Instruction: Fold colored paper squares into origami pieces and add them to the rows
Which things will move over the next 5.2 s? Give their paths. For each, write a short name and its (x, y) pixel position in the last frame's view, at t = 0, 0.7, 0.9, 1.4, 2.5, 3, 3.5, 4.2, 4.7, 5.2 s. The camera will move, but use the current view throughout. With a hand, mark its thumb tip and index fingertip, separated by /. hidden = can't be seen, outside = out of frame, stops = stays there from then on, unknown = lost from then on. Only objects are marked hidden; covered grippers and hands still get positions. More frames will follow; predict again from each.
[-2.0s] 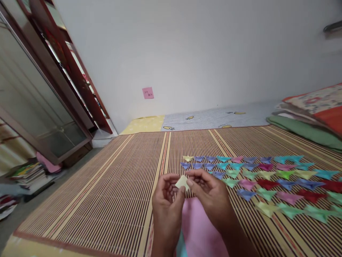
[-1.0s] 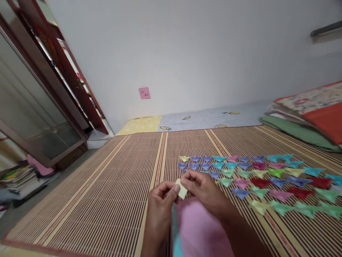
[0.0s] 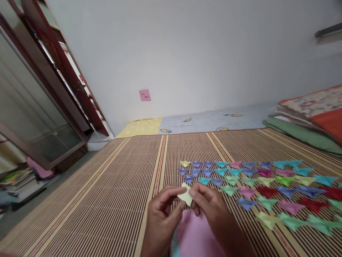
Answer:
pale yellow origami piece: (185, 195) (182, 195) (182, 196) (182, 195) (184, 194) (183, 196) (184, 203) (186, 203) (178, 198) (179, 191)
left hand: (185, 201)/(186, 191) (181, 197)/(182, 197) (180, 196)/(183, 199) (182, 195)/(182, 198) (180, 191)/(181, 195) (184, 194)/(184, 199) (185, 198)/(188, 198) (183, 196)/(177, 199) (177, 192)/(170, 195) (180, 196)/(177, 195)
right hand: (188, 188)/(192, 204) (188, 196)/(187, 202) (188, 195)/(187, 204) (186, 194)/(188, 203) (189, 192)/(190, 191) (186, 191)/(186, 204) (190, 194)/(182, 190) (189, 192)/(187, 193) (184, 201)/(178, 206) (186, 193)/(181, 196)

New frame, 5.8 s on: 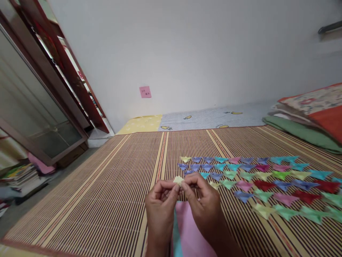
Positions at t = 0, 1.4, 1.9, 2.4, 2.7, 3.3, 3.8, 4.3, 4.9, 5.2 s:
pale yellow origami piece: (179, 182) (179, 185) (180, 185) (181, 190) (183, 192) (186, 193) (183, 190) (187, 191) (189, 193) (186, 186)
left hand: (180, 185)/(177, 188) (180, 184)/(179, 195) (180, 184)/(182, 196) (182, 188)/(178, 188) (185, 188)/(182, 192) (186, 189)/(186, 199) (182, 185)/(183, 190) (185, 189)/(187, 194) (189, 188)/(191, 197) (183, 188)/(187, 193)
right hand: (184, 183)/(184, 189) (182, 184)/(183, 197) (186, 185)/(186, 197) (186, 189)/(184, 199) (190, 186)/(186, 193) (194, 183)/(192, 194) (194, 183)/(192, 189) (194, 186)/(191, 192) (195, 184)/(193, 196) (191, 185)/(189, 197)

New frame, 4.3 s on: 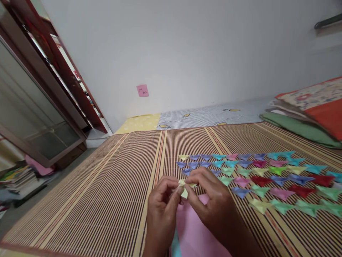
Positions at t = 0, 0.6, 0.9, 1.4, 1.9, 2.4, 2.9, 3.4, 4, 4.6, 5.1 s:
left hand: (182, 187)/(184, 192) (186, 186)/(188, 195) (180, 185)/(184, 191) (176, 185)/(181, 189) (177, 185)/(179, 187) (176, 185)/(180, 187) (178, 185)/(181, 186) (182, 190)/(187, 190) (182, 189)/(185, 188) (182, 189)/(186, 189) (182, 190)/(188, 194)
right hand: (190, 183)/(188, 189) (192, 181)/(190, 194) (188, 183)/(186, 195) (191, 183)/(188, 194) (191, 183)/(188, 195) (188, 184)/(185, 196) (189, 184)/(187, 196) (191, 183)/(188, 194) (190, 184)/(188, 195) (190, 184)/(187, 194) (191, 185)/(185, 190)

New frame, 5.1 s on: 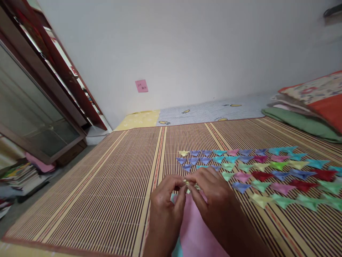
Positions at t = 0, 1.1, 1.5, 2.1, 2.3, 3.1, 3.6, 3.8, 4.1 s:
right hand: (191, 181)/(185, 186) (190, 182)/(185, 189) (193, 182)/(190, 185) (197, 184)/(193, 186) (197, 184)/(193, 188) (194, 185)/(191, 190) (193, 186)/(190, 192) (194, 186)/(189, 189) (195, 183)/(192, 183)

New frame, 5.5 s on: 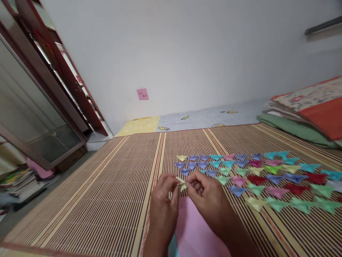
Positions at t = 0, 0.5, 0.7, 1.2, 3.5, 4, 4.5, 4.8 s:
pale yellow origami piece: (182, 184) (195, 199) (207, 200) (223, 190) hidden (174, 183) stops
left hand: (178, 184)/(184, 188) (186, 194)/(194, 200) (196, 197)/(200, 189) (191, 189)/(192, 185) (161, 185)/(162, 184) stops
right hand: (188, 184)/(187, 190) (197, 192)/(195, 197) (214, 190)/(212, 195) (222, 179)/(222, 174) unknown

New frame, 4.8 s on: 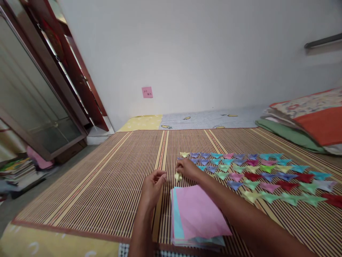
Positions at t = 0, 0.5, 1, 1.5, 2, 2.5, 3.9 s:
pink paper square: (201, 212) (201, 212) (201, 212) (201, 212) (201, 212) (199, 211) outside
left hand: (167, 174)/(168, 175) (167, 174)/(167, 175) (167, 174)/(167, 175) (166, 174)/(167, 176) (166, 174)/(167, 174) (175, 195)/(175, 194) unknown

